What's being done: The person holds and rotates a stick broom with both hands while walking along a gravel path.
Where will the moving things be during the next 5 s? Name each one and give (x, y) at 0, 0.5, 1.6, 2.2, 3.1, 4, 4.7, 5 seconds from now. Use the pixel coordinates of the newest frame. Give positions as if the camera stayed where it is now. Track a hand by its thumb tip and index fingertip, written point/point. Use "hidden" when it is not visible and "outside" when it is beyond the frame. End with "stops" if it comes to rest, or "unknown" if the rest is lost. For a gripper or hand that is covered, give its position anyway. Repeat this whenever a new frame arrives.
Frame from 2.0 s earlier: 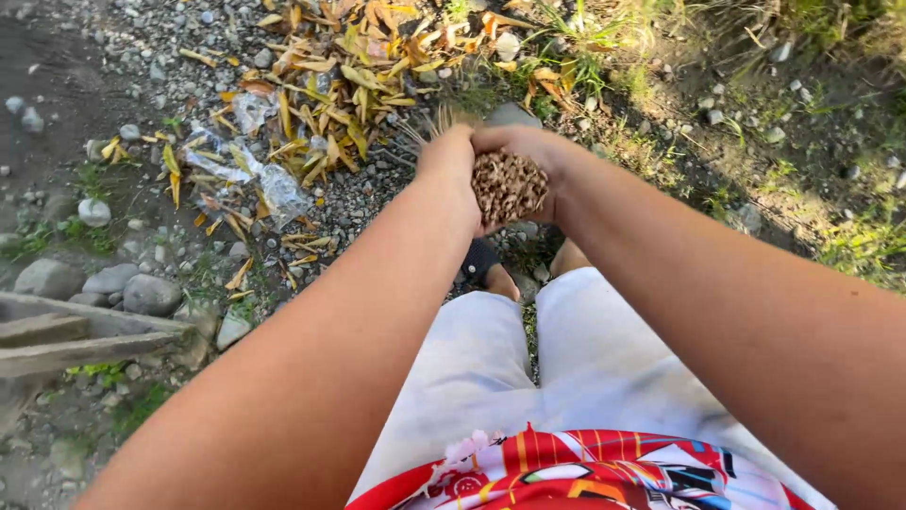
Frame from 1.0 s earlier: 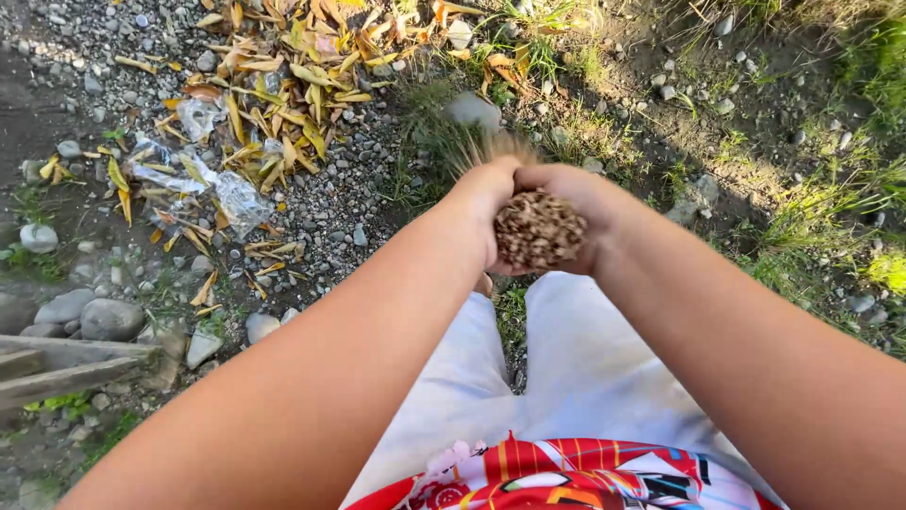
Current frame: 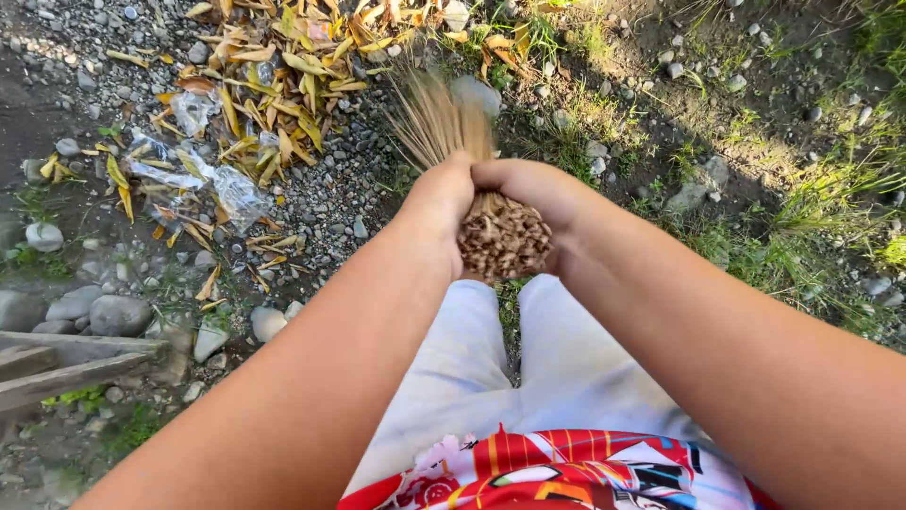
stick broom: (478, 191) (468, 130) (533, 80) (648, 22) outside outside outside outside
left hand: (468, 152)/(494, 169) (505, 133)/(467, 148) (528, 55)/(541, 73) outside/(655, 18) outside outside outside outside
right hand: (464, 170)/(445, 191) (507, 153)/(475, 149) (517, 62)/(507, 89) (625, 12)/(613, 35) outside outside outside outside

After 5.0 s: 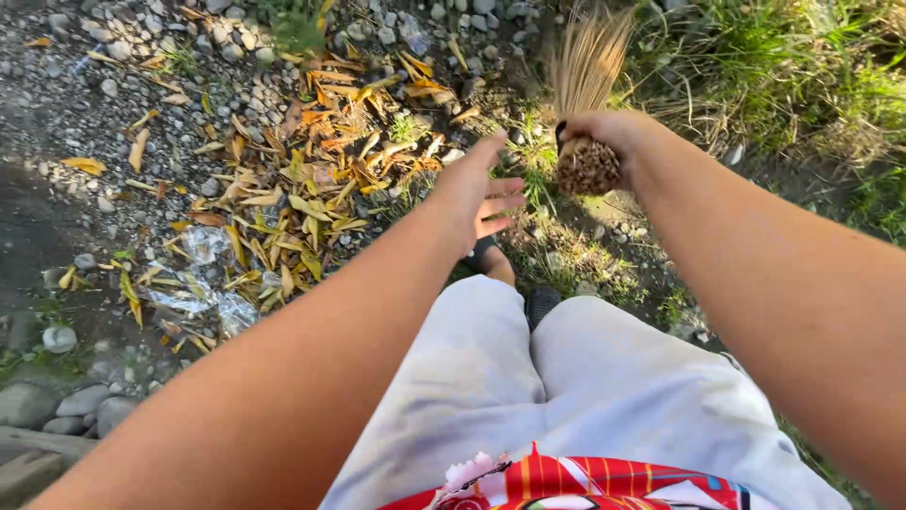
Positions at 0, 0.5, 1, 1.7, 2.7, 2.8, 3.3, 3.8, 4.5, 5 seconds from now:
stick broom: (589, 125) (608, 108) (640, 44) outside outside outside (567, 16) (508, 120) (358, 223) (338, 242)
left hand: (504, 136)/(498, 156) (598, 108)/(593, 135) (681, 27)/(662, 72) outside outside outside outside/(578, 23) (473, 108)/(491, 111) (387, 222)/(399, 225) (357, 234)/(372, 237)
right hand: (561, 137)/(568, 147) (624, 139)/(610, 148) (713, 74)/(679, 94) outside outside outside outside/(592, 16) (481, 118)/(491, 137) (384, 234)/(377, 251) (363, 244)/(367, 274)

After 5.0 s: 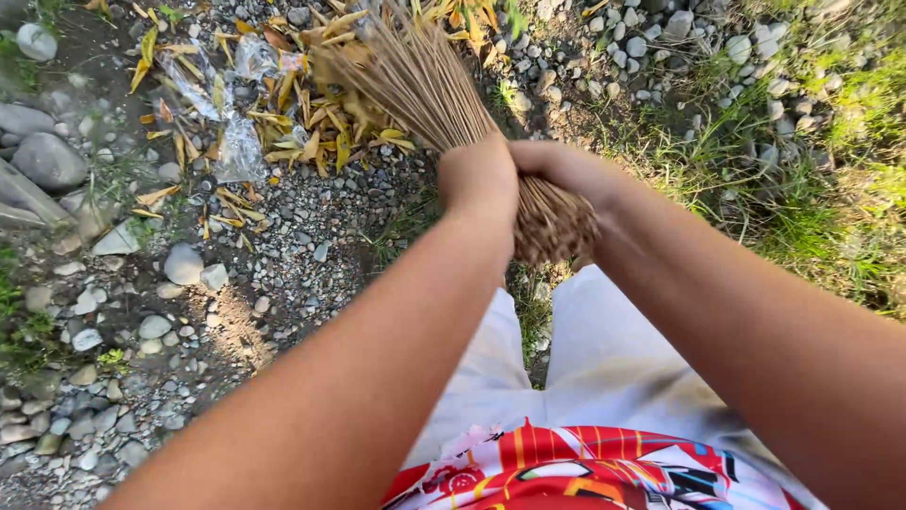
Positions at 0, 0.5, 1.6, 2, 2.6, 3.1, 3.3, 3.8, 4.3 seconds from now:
stick broom: (467, 135) (434, 150) (499, 66) outside outside outside outside outside outside
left hand: (487, 140)/(489, 153) (471, 117)/(491, 135) (477, 41)/(496, 57) outside outside outside outside outside outside
right hand: (492, 151)/(472, 179) (442, 140)/(423, 168) (464, 57)/(464, 79) outside outside outside outside outside outside

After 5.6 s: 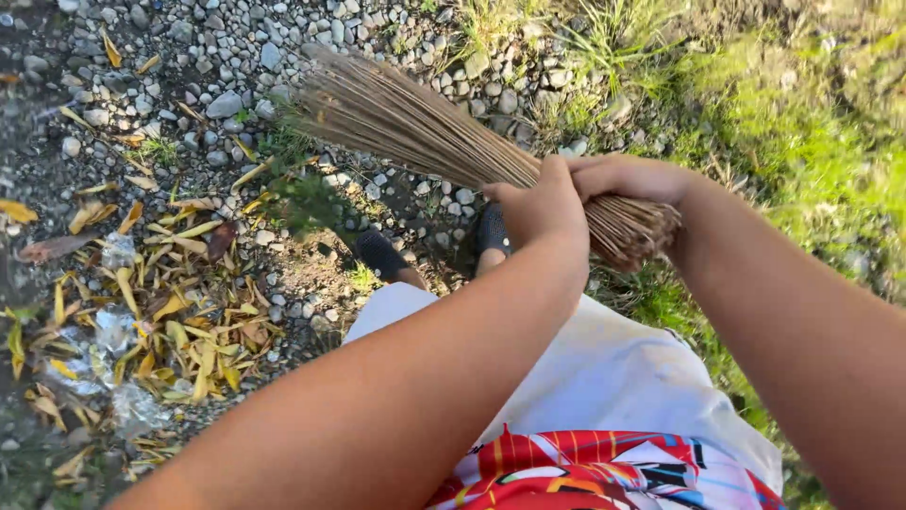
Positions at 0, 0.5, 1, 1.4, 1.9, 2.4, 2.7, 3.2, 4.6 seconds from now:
stick broom: (488, 163) (369, 152) (342, 108) (263, 177) (117, 266) (157, 272) (185, 267) (153, 189) (59, 56)
left hand: (556, 163)/(502, 186) (376, 134)/(390, 132) (281, 138)/(305, 155) (227, 164)/(299, 181) (138, 241)/(165, 241) (145, 250)/(167, 249) (156, 245)/(180, 243) (143, 172)/(172, 175) (16, 53)/(45, 35)
right hand: (562, 193)/(538, 193) (363, 158)/(370, 174) (307, 114)/(322, 122) (285, 181)/(301, 194) (136, 265)/(163, 287) (133, 274)/(158, 294) (146, 271)/(162, 293) (148, 197)/(171, 218) (23, 70)/(62, 90)

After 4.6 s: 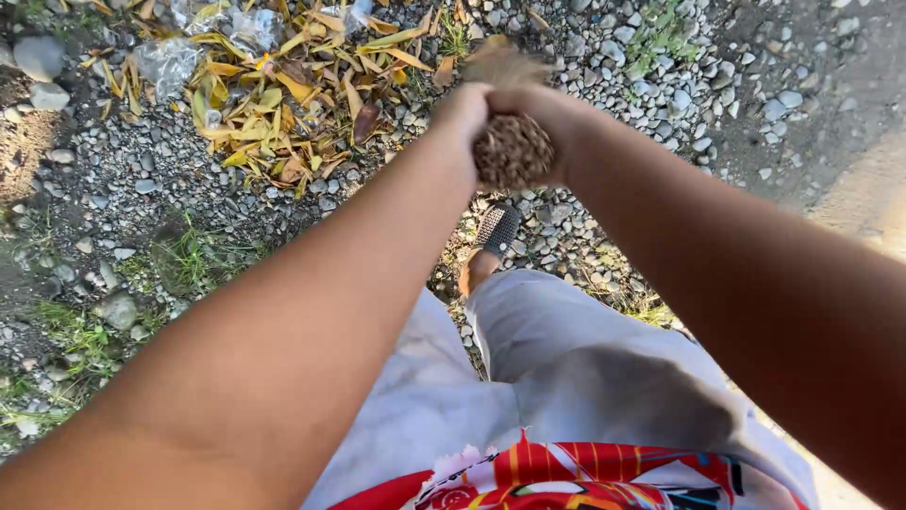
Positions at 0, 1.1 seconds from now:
stick broom: (511, 127) (480, 178)
left hand: (504, 94)/(527, 109) (446, 121)/(484, 125)
right hand: (489, 105)/(480, 127) (443, 152)/(434, 178)

